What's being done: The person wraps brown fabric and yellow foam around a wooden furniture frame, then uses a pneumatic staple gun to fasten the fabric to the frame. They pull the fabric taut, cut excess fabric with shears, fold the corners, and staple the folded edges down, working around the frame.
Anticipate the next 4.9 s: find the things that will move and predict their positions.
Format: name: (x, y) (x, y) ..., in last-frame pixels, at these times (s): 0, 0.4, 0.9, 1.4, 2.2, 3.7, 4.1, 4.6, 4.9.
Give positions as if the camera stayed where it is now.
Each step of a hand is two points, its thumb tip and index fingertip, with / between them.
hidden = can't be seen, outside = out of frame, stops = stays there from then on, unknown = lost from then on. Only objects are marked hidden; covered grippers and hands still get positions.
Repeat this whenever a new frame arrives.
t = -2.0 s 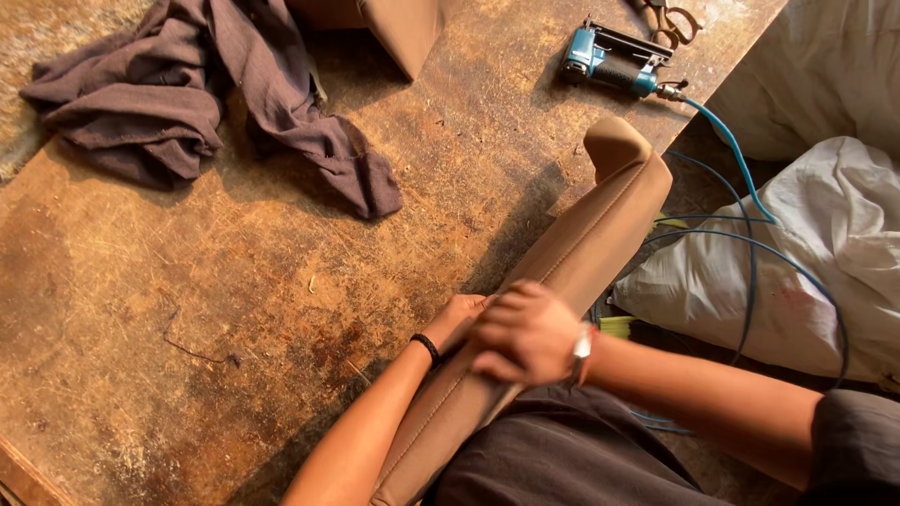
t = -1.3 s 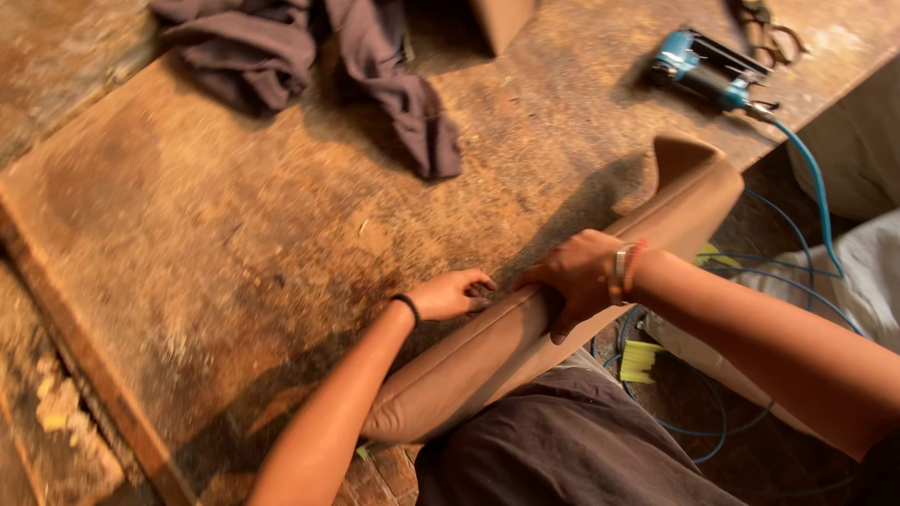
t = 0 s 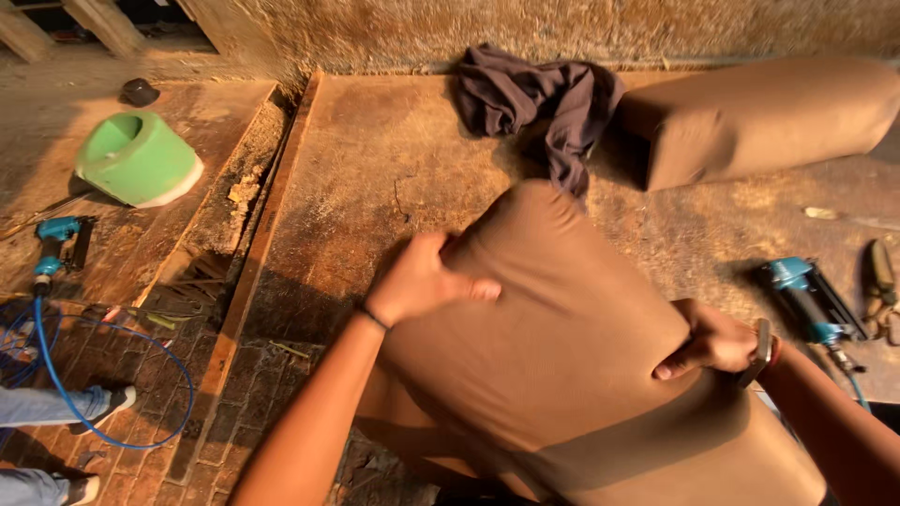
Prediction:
wooden frame with brown fabric and yellow foam: (570, 358) (717, 273) (573, 287) (521, 303) (482, 286) (471, 301) (470, 296) (468, 293) (473, 277)
blue pneumatic staple gun: (811, 301) (811, 301) (811, 301) (811, 301) (811, 301) (645, 200) (555, 145) (559, 159) (585, 179)
left hand: (495, 292)/(473, 247) (798, 276)/(737, 163) (529, 207)/(518, 185) (472, 182)/(464, 160) (501, 164)/(463, 127) (497, 157)/(495, 109) (498, 161)/(494, 106) (497, 176)/(492, 104) (500, 179)/(476, 108)
right hand: (662, 378)/(630, 331) (891, 228)/(878, 200) (533, 197)/(570, 172) (477, 237)/(493, 235) (516, 112)/(508, 125) (633, 212)/(636, 213) (537, 159)/(536, 163) (545, 175)/(538, 176) (574, 190)/(559, 191)

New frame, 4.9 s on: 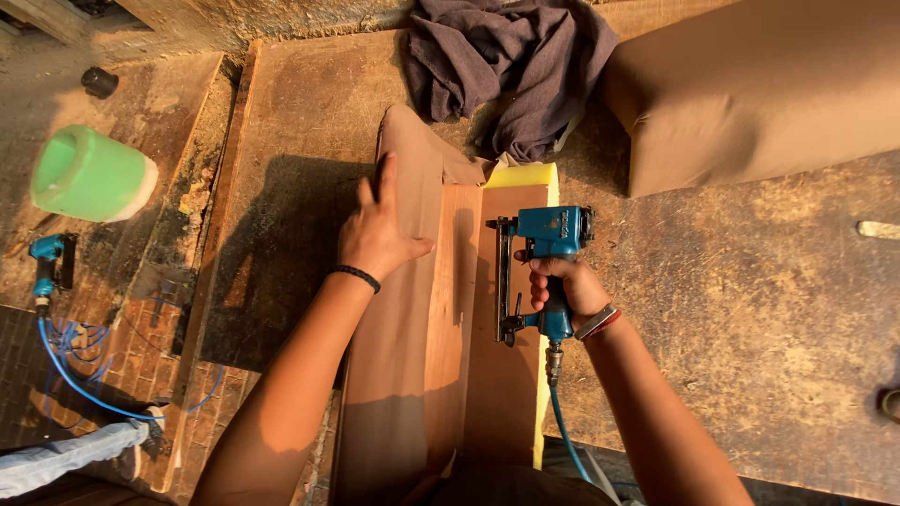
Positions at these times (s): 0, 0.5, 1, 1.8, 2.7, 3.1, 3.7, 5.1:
wooden frame with brown fabric and yellow foam: (447, 309) (425, 273) (402, 270) (394, 282) stops
blue pneumatic staple gun: (541, 267) (567, 267) (443, 307) (213, 322) (158, 237) (133, 228) (137, 243) (149, 264)
green plastic container: (93, 174) (93, 174) (93, 174) (93, 174) (93, 174) (81, 166) (168, 218) (161, 223)
left hand: (429, 250)/(384, 151) (381, 343)/(322, 267) (334, 351)/(299, 305) (208, 344)/(187, 292) (99, 221)/(75, 202) (87, 207)/(70, 194) (155, 211)/(159, 211) (154, 218)/(160, 217)
right hand: (534, 266)/(519, 257) (567, 261)/(544, 247) (446, 298)/(433, 285) (232, 320)/(229, 300) (170, 236)/(176, 226) (141, 230)/(153, 220) (146, 246)/(159, 235) (158, 265)/(174, 255)

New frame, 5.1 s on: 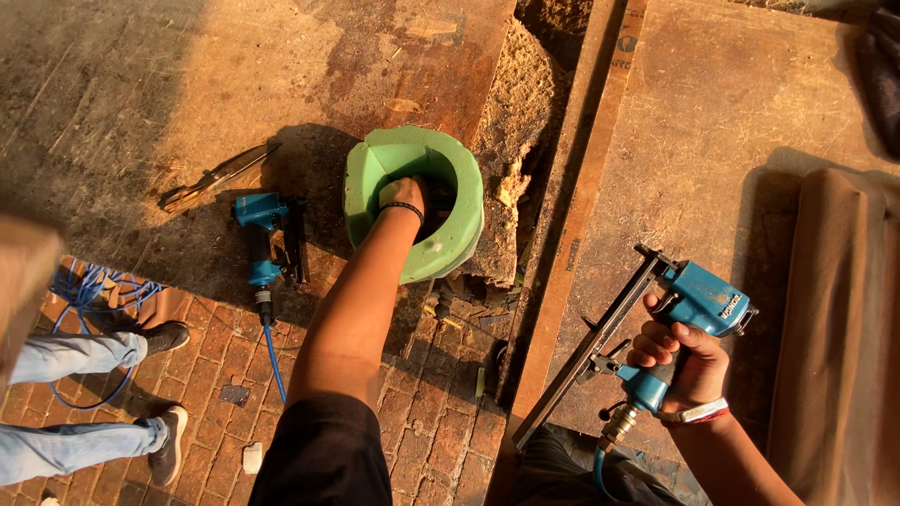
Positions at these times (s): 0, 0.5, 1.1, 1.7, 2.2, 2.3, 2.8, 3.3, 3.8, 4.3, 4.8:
blue pneumatic staple gun: (672, 326) (686, 335) (824, 435) outside outside outside (887, 496) outside outside outside outside
strip of staples: hidden (415, 168) (594, 267) (587, 280) (564, 278) (572, 285) (579, 282) (852, 406) outside outside outside
left hand: (413, 197)/(413, 195) (395, 184)/(391, 187) (593, 279)/(592, 283) (591, 298)/(581, 296) (559, 285)/(557, 307) (563, 285)/(550, 303) (583, 288)/(577, 298) (840, 436)/(809, 402) outside outside outside
right hand: (679, 329)/(648, 304) (691, 337)/(658, 313) (821, 439)/(785, 396) outside/(884, 428) outside/(878, 429) (898, 471)/(866, 429) (878, 493)/(855, 447) outside/(891, 456) outside outside/(847, 492) outside

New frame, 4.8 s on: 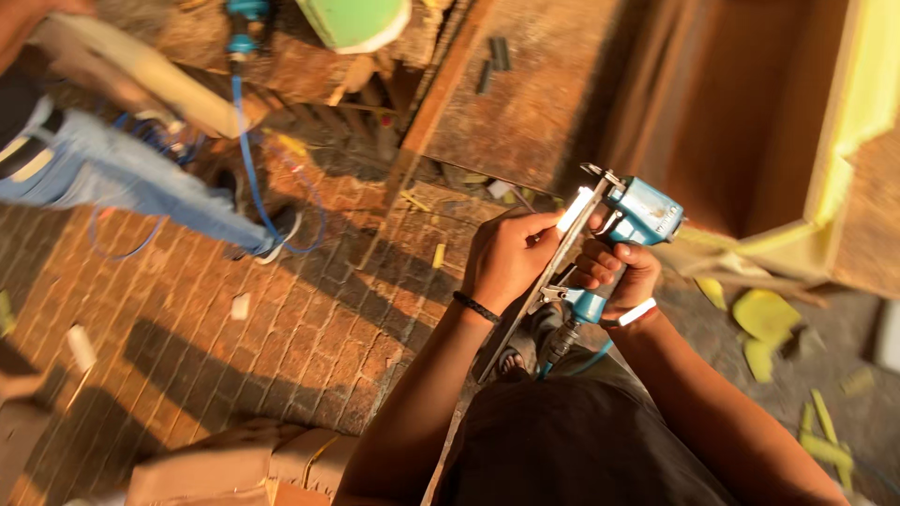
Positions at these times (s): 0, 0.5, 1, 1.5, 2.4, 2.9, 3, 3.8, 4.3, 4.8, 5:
wooden frame with brown fabric and yellow foam: (745, 126) (745, 126) (745, 126) (745, 126) (745, 126) (745, 126) (745, 126) (745, 105) (673, 128) (668, 135) (667, 138)
blue pneumatic staple gun: (612, 242) (801, 342) outside outside outside outside outside outside stops
left hand: (555, 229)/(559, 210) (714, 315)/(723, 284) outside outside outside outside outside outside (827, 153)/(818, 69) (808, 155)/(795, 77) (813, 153)/(806, 71)
right hand: (624, 250)/(597, 225) (796, 345)/(766, 302) outside outside outside outside outside outside (791, 133)/(803, 101) (769, 130)/(770, 123) (760, 132)/(763, 124)

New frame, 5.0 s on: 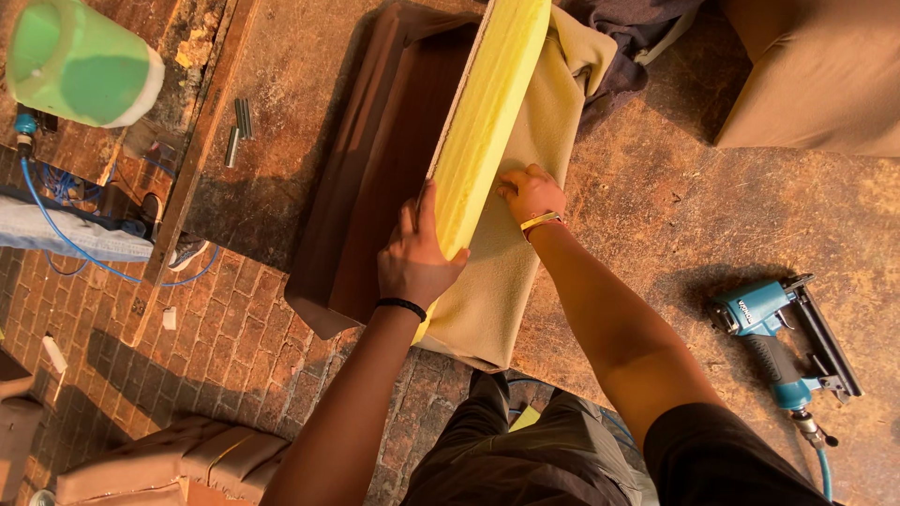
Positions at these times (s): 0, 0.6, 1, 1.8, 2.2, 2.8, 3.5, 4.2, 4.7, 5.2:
wooden frame with brown fabric and yellow foam: (450, 180) (450, 177) (448, 181) (448, 182) (444, 183) (444, 180) (448, 177) (445, 183) (440, 187) (447, 198)
left hand: (465, 254)/(425, 177) (463, 252)/(424, 176) (462, 253)/(424, 177) (459, 251)/(421, 177) (459, 251)/(422, 177) (456, 249)/(418, 174) (457, 250)/(418, 173) (467, 255)/(431, 182) (465, 282)/(432, 207) (464, 268)/(428, 194)
right hand: (502, 189)/(506, 178) (507, 189)/(508, 185) (493, 189)/(493, 174) (489, 213)/(494, 208) (492, 215)/(489, 209) (506, 179)/(510, 166) (464, 240)/(467, 222) (619, 309)/(624, 305) outside (546, 339)/(557, 325)

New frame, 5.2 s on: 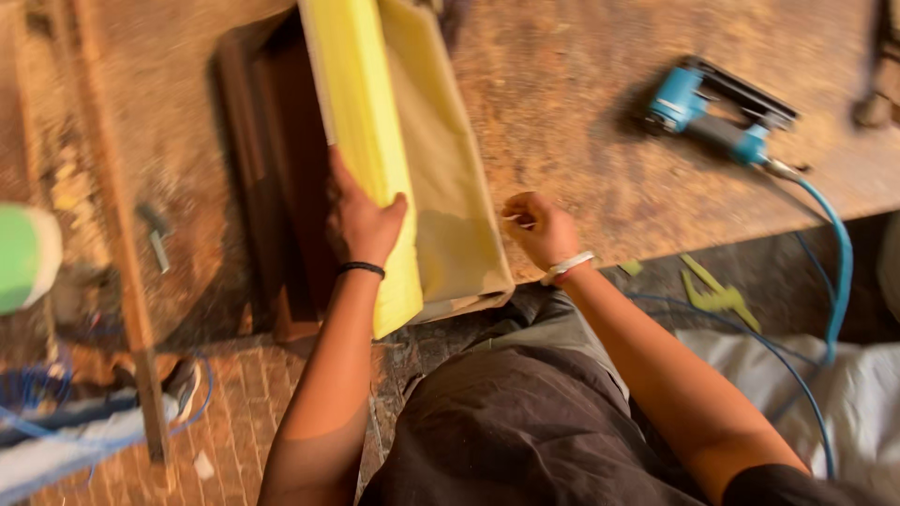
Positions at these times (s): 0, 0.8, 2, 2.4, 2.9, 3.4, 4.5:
wooden frame with brown fabric and yellow foam: (363, 169) (348, 157) (350, 165) (346, 148) (333, 127) (368, 118) (367, 115)
left hand: (401, 198)/(327, 146) (388, 190)/(316, 137) (404, 201)/(332, 150) (432, 201)/(365, 146) (469, 208)/(452, 200) (307, 76)/(241, 27) outside
right hand: (511, 224)/(514, 207) (412, 196)/(407, 183) (761, 257)/(768, 241) (739, 196)/(733, 187) (419, 158)/(402, 139) (431, 160)/(436, 152) outside

